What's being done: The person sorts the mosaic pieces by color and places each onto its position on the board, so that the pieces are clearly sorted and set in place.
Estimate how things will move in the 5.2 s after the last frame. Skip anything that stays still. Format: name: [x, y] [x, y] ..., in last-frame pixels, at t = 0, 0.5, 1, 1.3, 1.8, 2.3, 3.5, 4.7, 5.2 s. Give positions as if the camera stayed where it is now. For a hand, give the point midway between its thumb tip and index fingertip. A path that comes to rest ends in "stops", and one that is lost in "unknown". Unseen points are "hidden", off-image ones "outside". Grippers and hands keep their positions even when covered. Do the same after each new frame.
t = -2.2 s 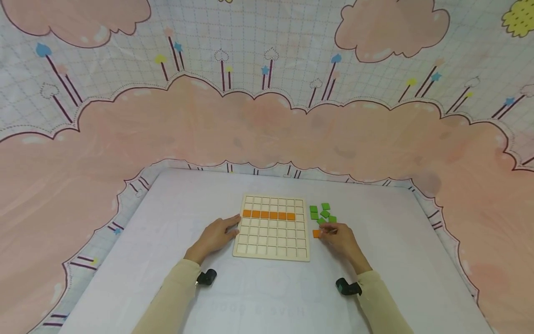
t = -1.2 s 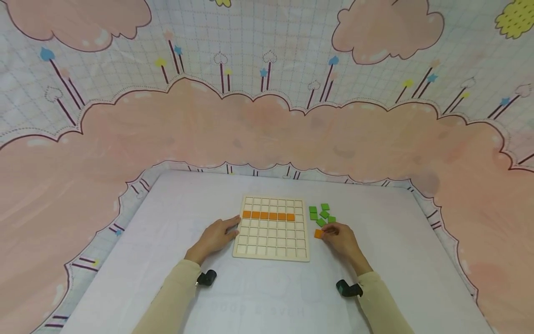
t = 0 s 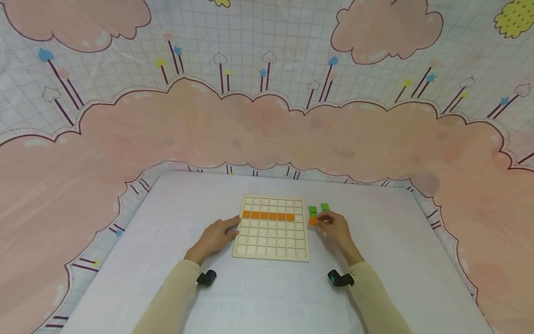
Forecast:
orange square tile: [313, 222] [306, 217] [301, 217] stops
right hand: [311, 220] [303, 216] [299, 215] [297, 215] [296, 216] [297, 216] [323, 211] [329, 220] [330, 219]

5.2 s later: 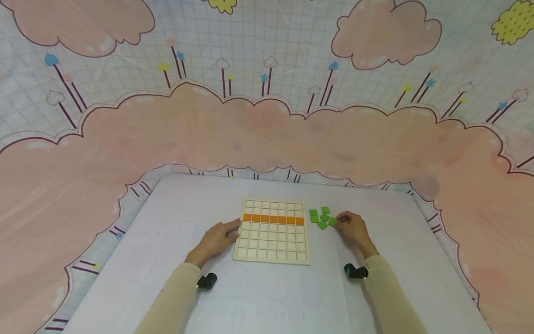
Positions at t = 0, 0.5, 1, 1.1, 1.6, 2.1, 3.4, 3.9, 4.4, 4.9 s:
green square tile: [332, 222] [325, 219] [314, 219] [311, 219] [298, 220] [286, 221] [257, 224] [247, 224] stops
right hand: [331, 222] [323, 219] [311, 218] [309, 218] [295, 218] [284, 219] [254, 222] [245, 221] stops

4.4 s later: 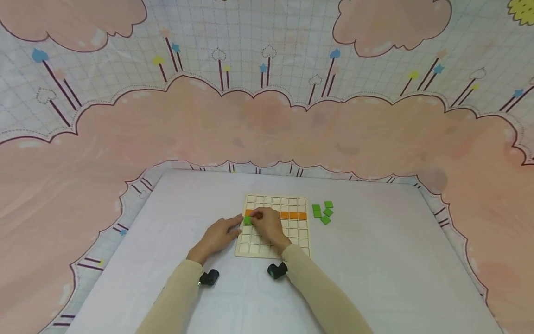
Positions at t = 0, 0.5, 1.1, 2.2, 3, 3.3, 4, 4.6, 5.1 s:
right hand: [245, 218] [245, 218] [248, 213] [276, 214] [303, 214] [311, 213] [320, 216] [322, 220] [322, 221]

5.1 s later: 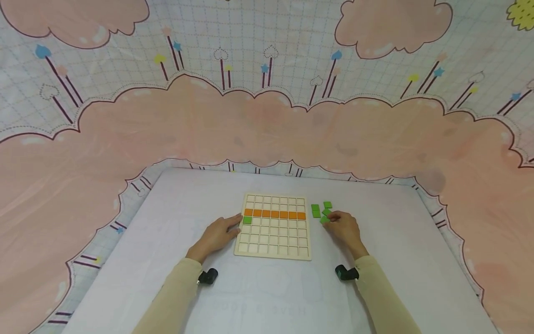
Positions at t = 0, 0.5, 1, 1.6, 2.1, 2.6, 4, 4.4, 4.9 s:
green square tile: [324, 220] [324, 221] [318, 219] [303, 217] [292, 216] [283, 217] [259, 220] stops
right hand: [321, 222] [322, 220] [315, 217] [300, 216] [289, 215] [280, 215] [256, 218] stops

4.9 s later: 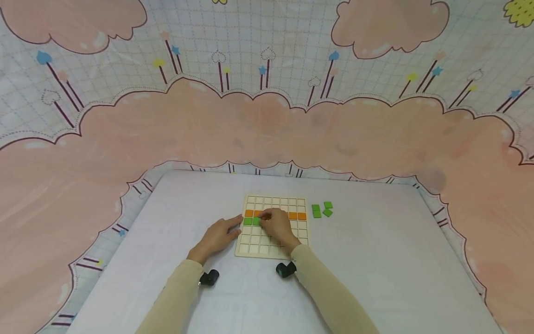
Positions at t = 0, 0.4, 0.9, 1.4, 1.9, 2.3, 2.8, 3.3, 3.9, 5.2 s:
right hand: [253, 220] [253, 219] [256, 214] [266, 212] [282, 212] [293, 212] [308, 213] [321, 211] [324, 212] [325, 213]

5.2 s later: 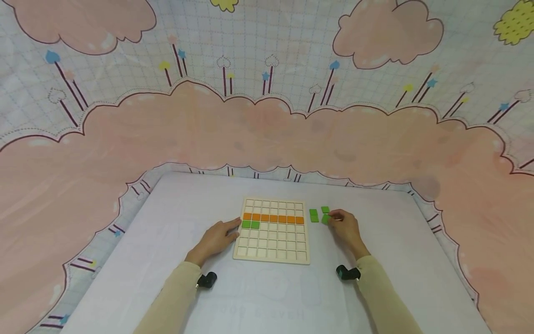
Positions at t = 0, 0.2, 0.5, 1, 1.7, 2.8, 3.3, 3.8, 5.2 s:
green square tile: [325, 219] [325, 218] [322, 217] [315, 217] [299, 214] [273, 220] [265, 224] stops
right hand: [323, 217] [322, 217] [320, 216] [312, 215] [296, 212] [270, 219] [262, 221] [261, 223] [265, 214]

